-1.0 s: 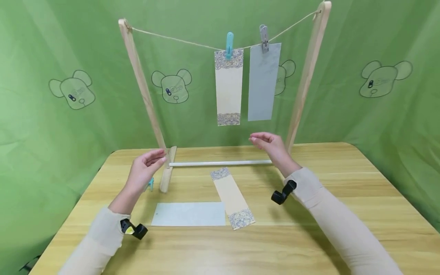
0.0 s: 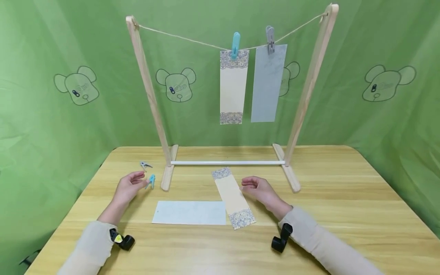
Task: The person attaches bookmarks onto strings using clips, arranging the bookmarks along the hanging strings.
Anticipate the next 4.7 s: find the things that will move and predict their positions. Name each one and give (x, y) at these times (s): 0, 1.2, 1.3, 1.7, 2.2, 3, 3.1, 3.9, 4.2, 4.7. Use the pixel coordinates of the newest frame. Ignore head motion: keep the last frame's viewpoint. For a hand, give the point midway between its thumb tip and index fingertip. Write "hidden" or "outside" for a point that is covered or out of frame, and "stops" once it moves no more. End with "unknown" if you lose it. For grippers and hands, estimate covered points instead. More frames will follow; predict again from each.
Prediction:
cream bookmark with patterned ends: (233, 198) (233, 195) (233, 195) (234, 193) (232, 184) (221, 152) (219, 150) (213, 121) (212, 113) (208, 106)
teal clothespin: (151, 181) (150, 181) (150, 181) (151, 181) (149, 176) (151, 146) (151, 141) (168, 100) (174, 86) (182, 51)
left hand: (158, 175) (162, 183) (162, 183) (165, 182) (160, 177) (159, 145) (160, 140) (178, 90) (185, 75) (192, 37)
right hand: (252, 184) (247, 190) (246, 191) (249, 188) (250, 177) (241, 150) (241, 147) (234, 121) (233, 115) (229, 108)

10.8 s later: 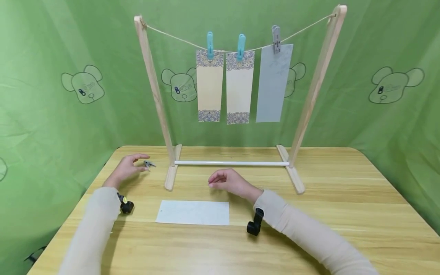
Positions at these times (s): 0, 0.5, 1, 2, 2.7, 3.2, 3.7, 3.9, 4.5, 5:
plain pale blue bookmark: (193, 212) (193, 212) (193, 212) (195, 213) (195, 212) (195, 200) (204, 168) (207, 157) (193, 118) (185, 99)
gray clothespin: (148, 164) (148, 164) (149, 164) (148, 165) (150, 157) (154, 156) (167, 141) (168, 129) (169, 81) (170, 40)
left hand: (160, 162) (162, 164) (162, 164) (165, 164) (165, 157) (170, 150) (180, 136) (179, 124) (178, 73) (179, 31)
right hand: (220, 183) (210, 196) (206, 206) (209, 208) (209, 210) (212, 193) (227, 165) (228, 156) (216, 125) (209, 108)

